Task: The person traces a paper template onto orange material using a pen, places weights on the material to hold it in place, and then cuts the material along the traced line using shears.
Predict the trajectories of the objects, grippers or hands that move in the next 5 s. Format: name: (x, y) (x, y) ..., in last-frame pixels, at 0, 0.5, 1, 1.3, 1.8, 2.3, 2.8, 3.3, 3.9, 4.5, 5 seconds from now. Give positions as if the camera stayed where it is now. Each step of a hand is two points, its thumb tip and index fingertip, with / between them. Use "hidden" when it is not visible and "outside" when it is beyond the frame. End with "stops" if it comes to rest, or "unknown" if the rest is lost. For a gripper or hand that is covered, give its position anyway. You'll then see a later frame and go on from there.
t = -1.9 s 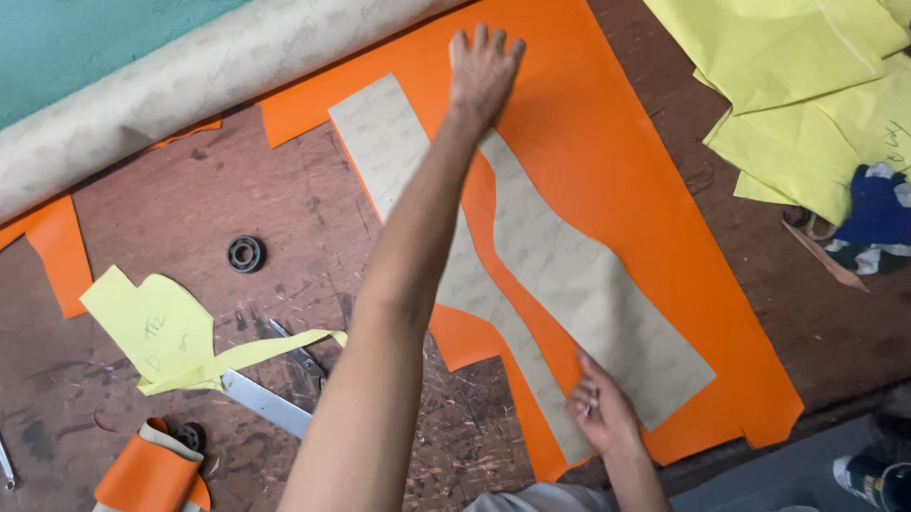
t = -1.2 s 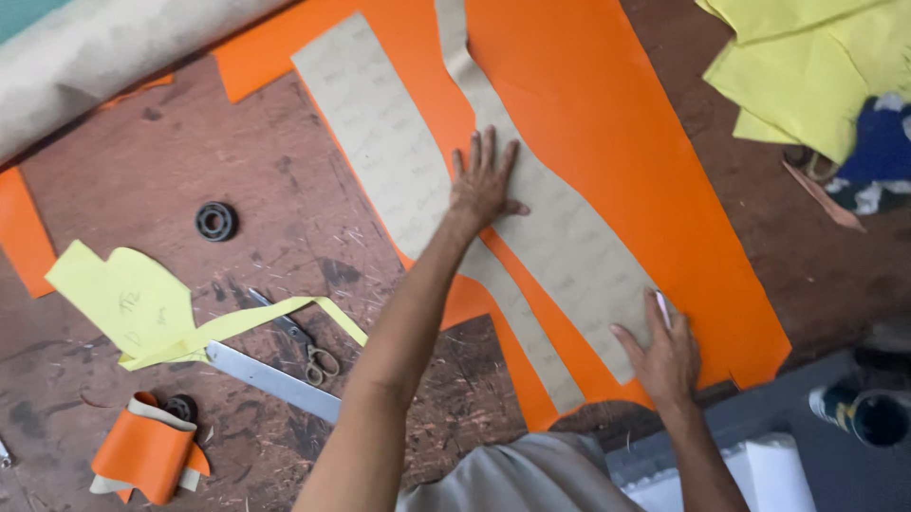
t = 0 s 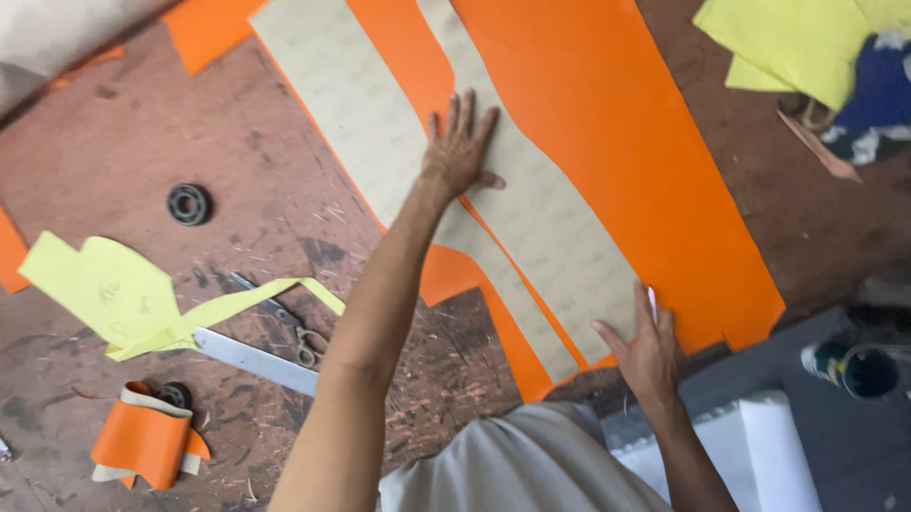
beige template with bulging curve: (527, 199) (504, 175) (501, 166) (500, 158) (512, 173) (527, 195) (538, 192) (516, 179) (520, 166) (512, 156) (525, 170)
pink pen: (652, 303) (608, 280) (607, 276) (607, 269) (621, 268) (624, 268) (626, 268) (624, 268) (623, 252) (622, 253) (581, 247)
left hand: (502, 195)/(493, 106) (499, 60)/(474, 10) (455, 22)/outside (456, 14)/outside (533, 224)/(512, 171) (547, 257)/(525, 192) (547, 254)/(523, 192) (545, 252)/(523, 190) (534, 232)/(512, 168) (534, 226)/(513, 160) (533, 151)/(516, 99)
right hand: (593, 323)/(642, 277) (581, 289)/(587, 264) (583, 288)/(587, 263) (583, 282)/(587, 256) (591, 281)/(597, 257) (599, 280)/(605, 254) (600, 282)/(605, 255) (598, 283)/(604, 256) (598, 269)/(604, 242) (595, 270)/(602, 242) (562, 260)/(562, 235)

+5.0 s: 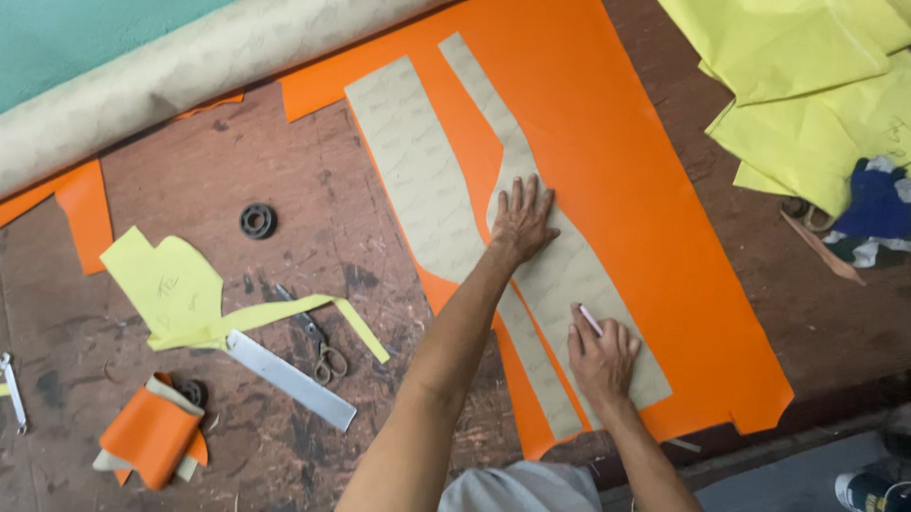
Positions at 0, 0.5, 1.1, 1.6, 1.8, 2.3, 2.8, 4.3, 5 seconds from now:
beige template with bulging curve: (548, 245) (536, 229) (538, 218) (537, 226) (531, 226) (534, 225) (537, 228) (529, 217) (529, 217)
beige template with wide rectangular end: (430, 196) (430, 196) (430, 196) (430, 196) (430, 196) (430, 196) (430, 196) (441, 181) (424, 175)
pink pen: (591, 320) (589, 314) (587, 301) (588, 312) (585, 312) (588, 311) (589, 314) (549, 322) (539, 318)
left hand: (557, 231)/(548, 187) (534, 143)/(508, 109) (528, 178)/(509, 135) (548, 289)/(536, 244) (545, 290)/(530, 244) (524, 294)/(505, 252) (534, 288)/(512, 241) (476, 270)/(461, 235) (490, 290)/(468, 242)
right hand: (572, 329)/(575, 306) (572, 323)/(574, 301) (571, 312)/(571, 288) (572, 325)/(573, 299) (570, 326)/(570, 302) (570, 324)/(570, 299) (571, 328)/(573, 304) (531, 344)/(531, 315) (518, 352)/(521, 315)

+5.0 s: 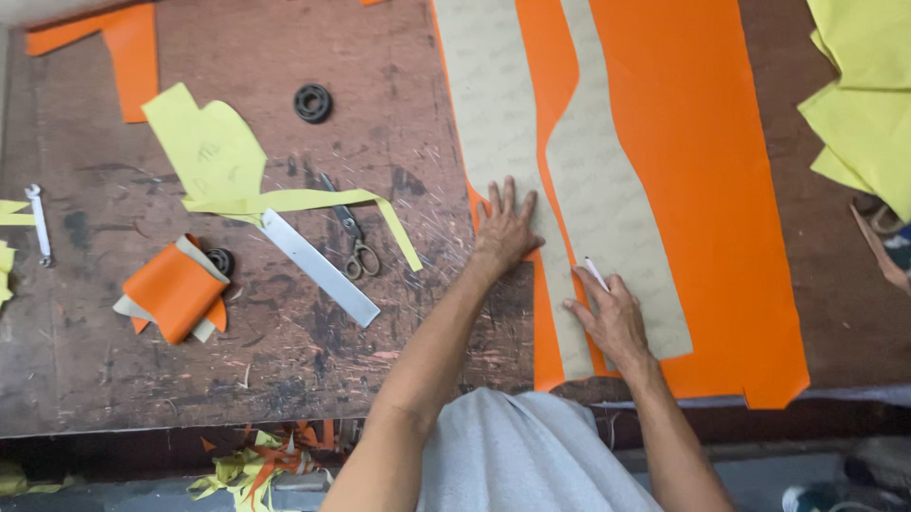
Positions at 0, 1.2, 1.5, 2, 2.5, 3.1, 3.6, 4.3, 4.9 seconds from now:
beige template with wide rectangular end: (494, 114) (515, 126) stops
pink pen: (596, 274) (360, 286) (300, 254) (296, 239) (302, 234) (316, 250) stops
large black ball bearing: (312, 102) (312, 102) (312, 102) (312, 102) (312, 102) (312, 102) (362, 68) outside (458, 2)
left hand: (543, 242)/(531, 189) (378, 268)/(373, 270) (334, 250)/(323, 244) (338, 241)/(316, 234) (344, 242)/(323, 230) (333, 174)/(298, 157) (377, 87)/(355, 52) (484, 48)/outside (389, 251)/(389, 233)
right hand: (566, 305)/(576, 269) (434, 325)/(438, 311) (418, 319)/(422, 307) (429, 287)/(441, 291) (436, 289)/(447, 295) (438, 289)/(449, 293) (436, 290)/(444, 296) (439, 292)/(445, 299) (427, 309)/(435, 315)

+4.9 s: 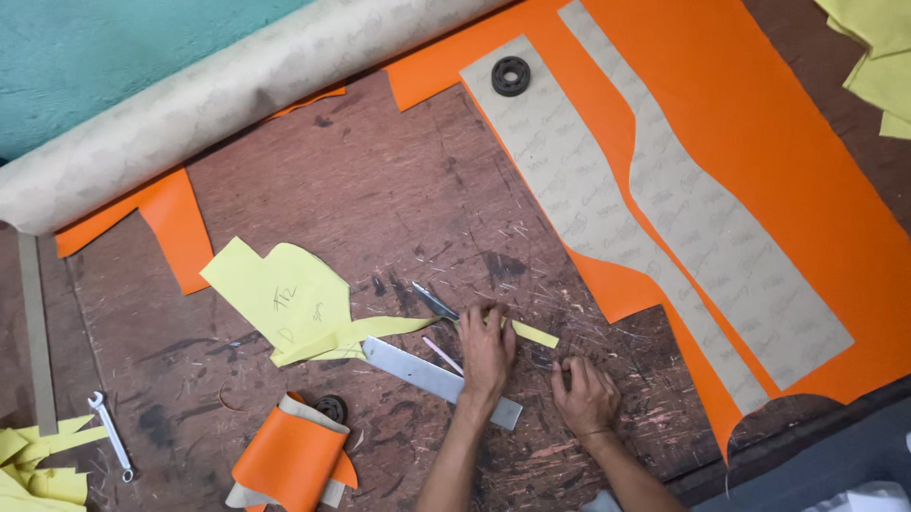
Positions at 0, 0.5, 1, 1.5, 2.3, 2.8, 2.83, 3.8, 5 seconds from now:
beige template with wide rectangular end: (572, 174) (572, 174) (559, 193) (566, 203) (568, 203) (569, 203) (569, 203) (576, 211) (581, 217)
large black ball bearing: (511, 77) (511, 77) (511, 90) (515, 102) (517, 110) stops
left hand: (509, 323)/(504, 305) (527, 275)/(514, 253) (548, 173)/(530, 147) (552, 174)/(532, 148) (552, 175)/(534, 150) (552, 175)/(533, 150) (552, 175)/(533, 150) (553, 181)/(532, 158) (551, 184)/(540, 160)
right hand: (557, 365)/(568, 368) (571, 336)/(582, 338) (510, 118)/(527, 71) (509, 130)/(524, 84) (510, 136)/(525, 94) (510, 140)/(524, 98) (510, 141)/(525, 98) (520, 141)/(530, 97) (559, 197)/(563, 161)

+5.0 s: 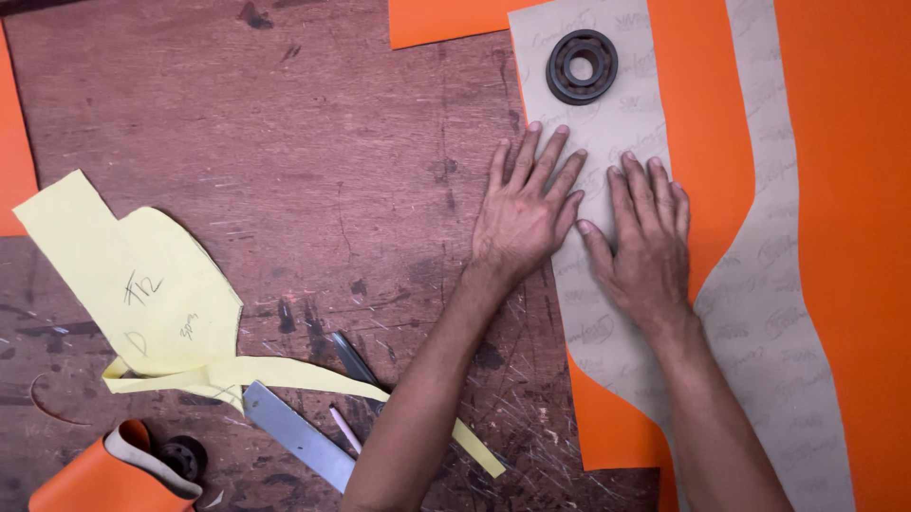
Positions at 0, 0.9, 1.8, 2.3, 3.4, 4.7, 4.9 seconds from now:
beige template with wide rectangular end: (598, 249) (603, 221) (628, 204) stops
small dark ball bearing: (181, 458) (181, 458) (181, 458) (227, 422) (725, 358) (698, 387) (698, 387)
flat steel ruler: (313, 448) (313, 448) (313, 448) (313, 448) (313, 448) (559, 302) (629, 198)
left hand: (580, 197)/(581, 150) (576, 186)/(576, 140) (434, 352)/(425, 330) (231, 415)/(211, 396) (673, 358)/(689, 304) (575, 297)/(555, 269) (636, 195)/(616, 175)
right hand: (581, 226)/(614, 170) (580, 239)/(601, 191) (583, 348)/(591, 308) (605, 354)/(622, 322) (682, 430)/(711, 403) (642, 422)/(680, 402) (642, 424)/(680, 403)

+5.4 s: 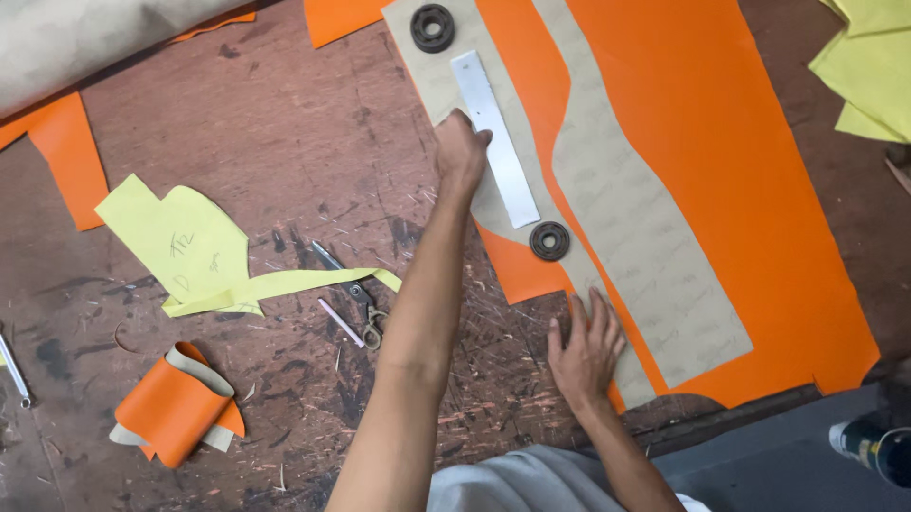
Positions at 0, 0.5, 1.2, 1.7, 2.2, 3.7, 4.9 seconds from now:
left hand: (488, 137)/(469, 131) (487, 213)/(471, 205) (499, 219)/(478, 209) (504, 224)/(482, 213) (504, 221)/(483, 212) (512, 229)/(486, 213) (505, 228)/(491, 210)
right hand: (557, 321)/(577, 295) (530, 165)/(560, 129) (530, 169)/(564, 131) (534, 168)/(562, 134) (535, 161)/(549, 154) (552, 209)/(568, 197) (565, 238)/(576, 228)

